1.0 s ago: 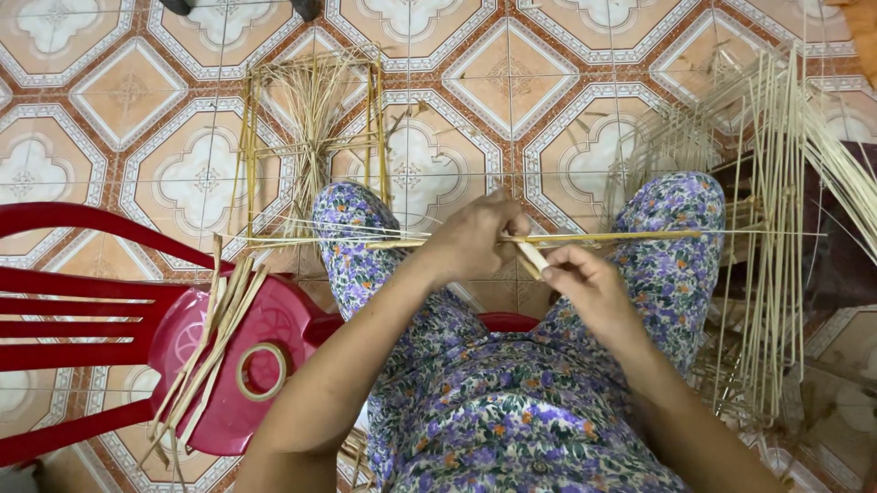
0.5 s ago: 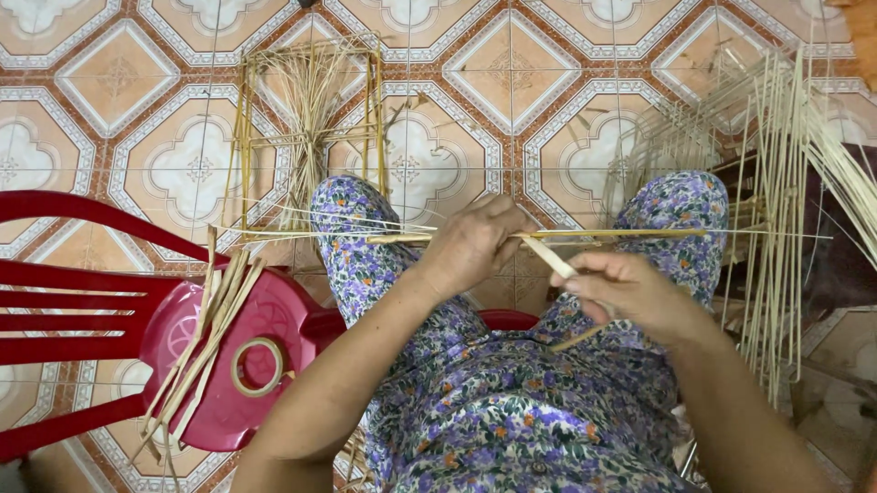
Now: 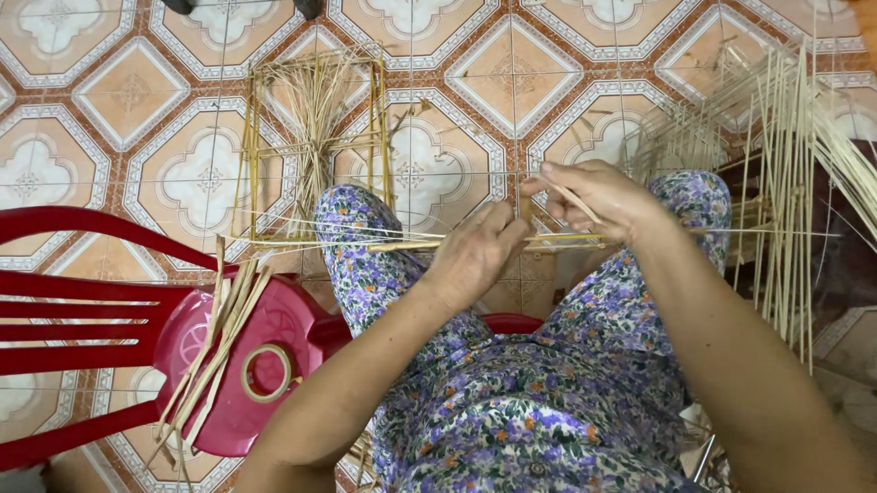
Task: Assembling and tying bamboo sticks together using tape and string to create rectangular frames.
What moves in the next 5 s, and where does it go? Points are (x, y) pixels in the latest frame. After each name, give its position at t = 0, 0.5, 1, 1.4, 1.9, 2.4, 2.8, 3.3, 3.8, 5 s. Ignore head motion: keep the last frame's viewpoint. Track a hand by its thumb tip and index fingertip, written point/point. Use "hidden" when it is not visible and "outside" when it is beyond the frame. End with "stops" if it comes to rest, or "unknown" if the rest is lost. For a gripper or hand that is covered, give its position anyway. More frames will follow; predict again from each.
short flat binding strip: (565, 196) (536, 264) (569, 256) (584, 186) (551, 254) (563, 196) (557, 251) (560, 185) (568, 277) (590, 207)
left hand: (520, 242)/(517, 234) (536, 254)/(524, 259) (527, 259)/(543, 239) (547, 231)/(540, 235) (531, 246)/(541, 237) (557, 230)/(546, 233) (547, 231)/(545, 231) (562, 228)/(550, 233) (581, 222)/(568, 233) (564, 235)/(549, 226)
right hand: (550, 166)/(531, 189) (544, 282)/(538, 267) (592, 264)/(574, 267) (633, 247)/(591, 246) (554, 268)/(547, 262) (614, 248)/(577, 245) (561, 264)/(557, 260) (607, 247)/(578, 252) (566, 266)/(555, 267) (615, 255)/(595, 255)

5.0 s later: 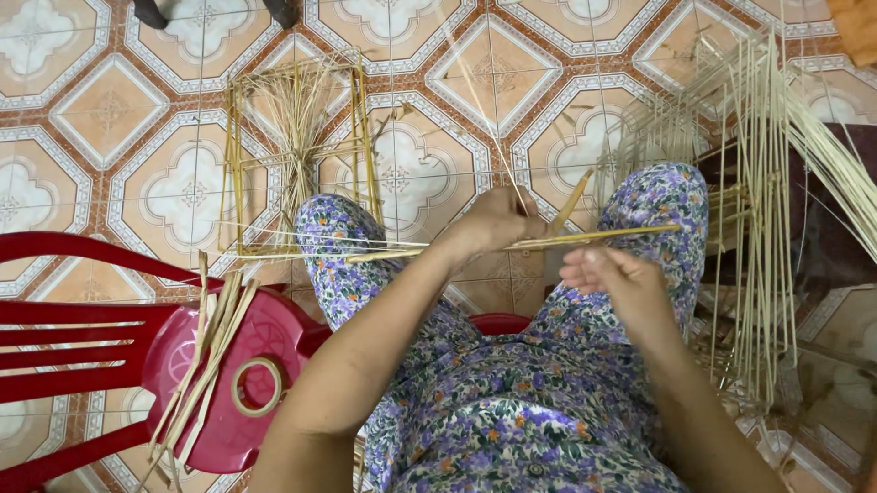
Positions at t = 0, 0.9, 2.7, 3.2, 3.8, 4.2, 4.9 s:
short flat binding strip: (570, 203) (579, 216) hidden hidden hidden hidden (543, 262)
long thin bamboo strand: hidden hidden hidden hidden hidden (731, 258) (475, 44)
left hand: (547, 232)/(532, 223) (541, 225)/(529, 226) (565, 230)/(565, 233) (568, 234)/(564, 233) (578, 232)/(575, 227) (560, 197)/(576, 224) (554, 215)/(565, 236)
right hand: (598, 249)/(579, 250) (626, 214)/(592, 217) unknown

